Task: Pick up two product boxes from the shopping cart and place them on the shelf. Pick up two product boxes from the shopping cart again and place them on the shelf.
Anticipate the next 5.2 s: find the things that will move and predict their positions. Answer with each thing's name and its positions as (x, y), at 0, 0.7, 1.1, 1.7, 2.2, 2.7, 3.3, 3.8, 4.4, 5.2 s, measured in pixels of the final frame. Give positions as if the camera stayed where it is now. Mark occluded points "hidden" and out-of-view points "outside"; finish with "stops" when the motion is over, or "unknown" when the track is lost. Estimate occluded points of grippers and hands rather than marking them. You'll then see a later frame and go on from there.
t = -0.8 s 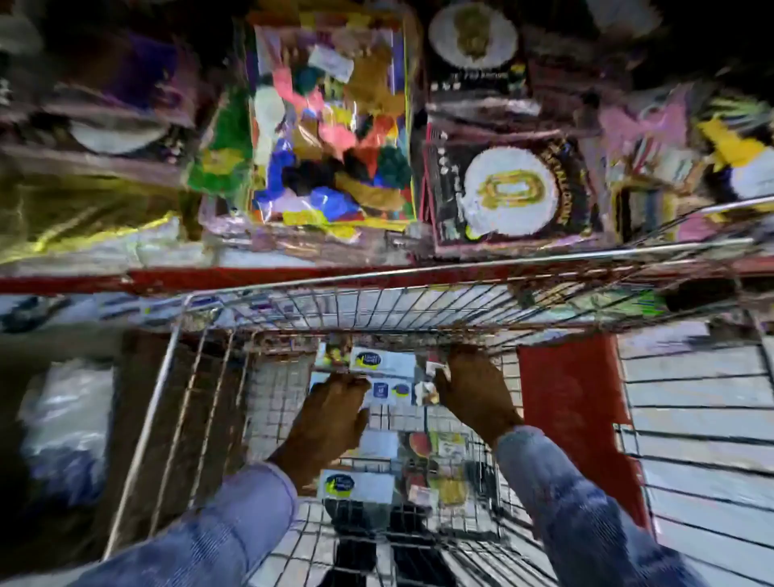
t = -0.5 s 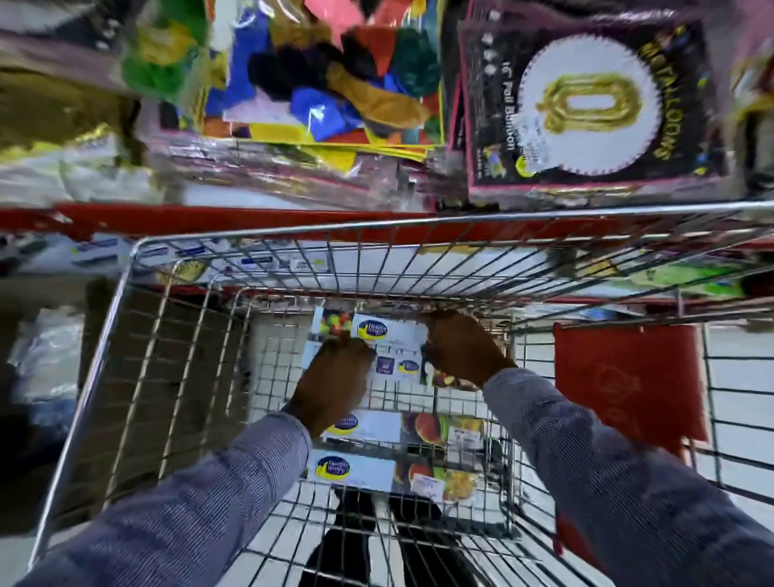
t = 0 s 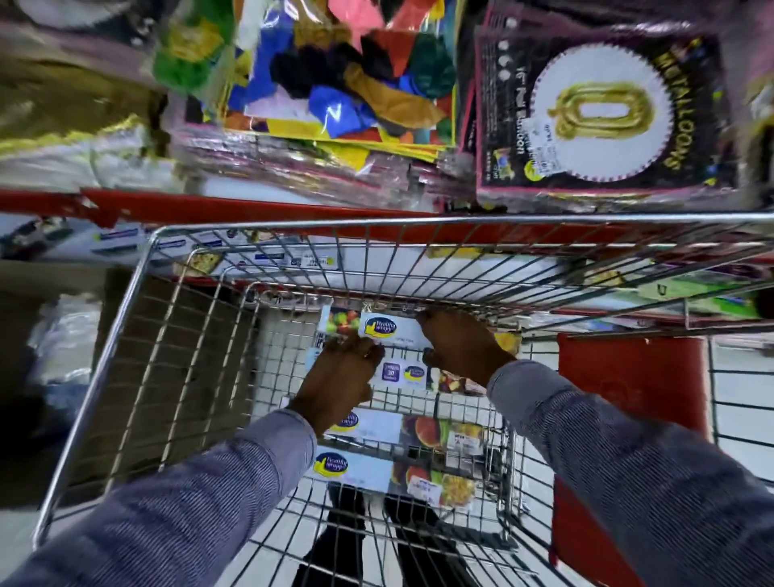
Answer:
light blue food wrap box: (393, 427) (393, 427) (393, 427) (393, 427) (393, 427) (393, 427) (393, 427) (393, 427) (393, 427) (397, 384)

